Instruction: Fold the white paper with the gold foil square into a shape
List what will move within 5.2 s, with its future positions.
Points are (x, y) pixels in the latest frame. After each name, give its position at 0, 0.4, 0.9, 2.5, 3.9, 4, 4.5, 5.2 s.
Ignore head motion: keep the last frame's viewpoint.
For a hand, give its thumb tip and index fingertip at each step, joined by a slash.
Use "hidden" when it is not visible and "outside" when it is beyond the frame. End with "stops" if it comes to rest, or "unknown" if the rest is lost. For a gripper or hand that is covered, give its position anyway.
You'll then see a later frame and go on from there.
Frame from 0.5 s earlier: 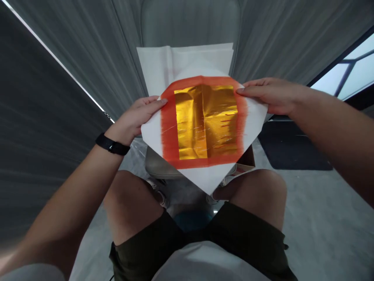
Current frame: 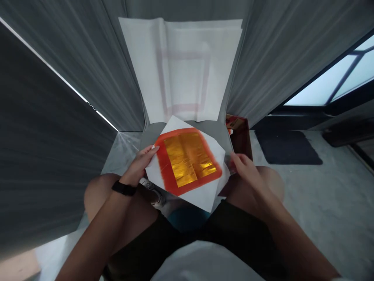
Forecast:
white paper with orange border and gold foil square: (187, 160) (188, 162) (186, 163) (190, 166) (192, 151) (192, 150) (189, 152) (193, 156)
left hand: (162, 148)/(162, 149) (149, 147)/(148, 149) (175, 183)/(175, 184) (155, 190)/(161, 175) (159, 158)/(159, 161) (159, 156)/(159, 160) (161, 149)/(159, 143) (187, 143)/(182, 139)

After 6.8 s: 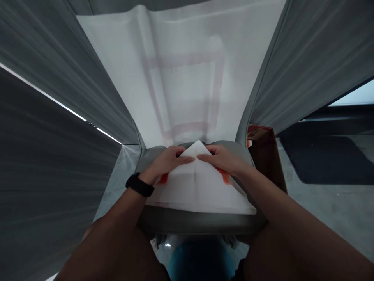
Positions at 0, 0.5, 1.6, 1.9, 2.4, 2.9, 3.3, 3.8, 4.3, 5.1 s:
left hand: (194, 159)/(187, 162) (195, 162)/(190, 162) (195, 161)/(190, 161) (196, 152)/(194, 155) (196, 149)/(195, 158) (196, 149)/(195, 156) (197, 148)/(198, 151) (198, 149)/(197, 152) (198, 151)/(196, 154) (198, 148)/(197, 155)
right hand: (197, 157)/(195, 158) (197, 159)/(195, 159) (200, 152)/(204, 129) (202, 149)/(203, 159) (199, 151)/(202, 160) (198, 150)/(202, 159) (197, 150)/(203, 159) (195, 152)/(201, 158) (193, 158)/(212, 164) (194, 158)/(215, 162)

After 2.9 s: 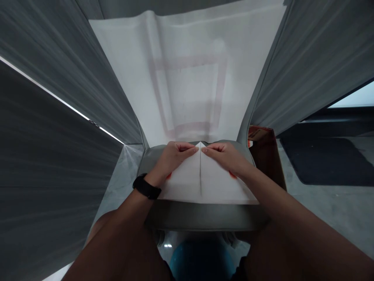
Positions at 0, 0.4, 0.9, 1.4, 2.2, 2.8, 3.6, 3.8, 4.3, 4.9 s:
left hand: (199, 148)/(198, 155) (200, 147)/(200, 150) (201, 148)/(200, 151) (201, 150)/(198, 153) (202, 146)/(200, 153) (201, 148)/(201, 149) (201, 147)/(204, 150) (202, 146)/(204, 151) (202, 145)/(204, 149) (201, 145)/(202, 147)
right hand: (201, 149)/(204, 158) (200, 149)/(205, 158) (198, 151)/(203, 157) (196, 156)/(214, 162) (197, 156)/(217, 161) (198, 157)/(215, 161) (198, 156)/(209, 163) (199, 154)/(209, 164) (201, 150)/(209, 162) (199, 151)/(209, 162)

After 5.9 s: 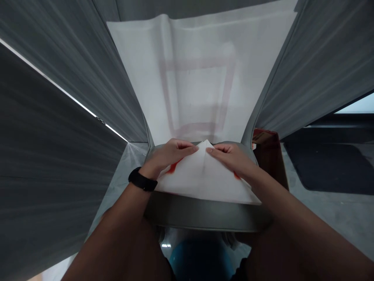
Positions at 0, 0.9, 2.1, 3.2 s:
right hand: (206, 148)/(208, 159) (207, 146)/(211, 157) (209, 144)/(208, 151) (206, 145)/(208, 151)

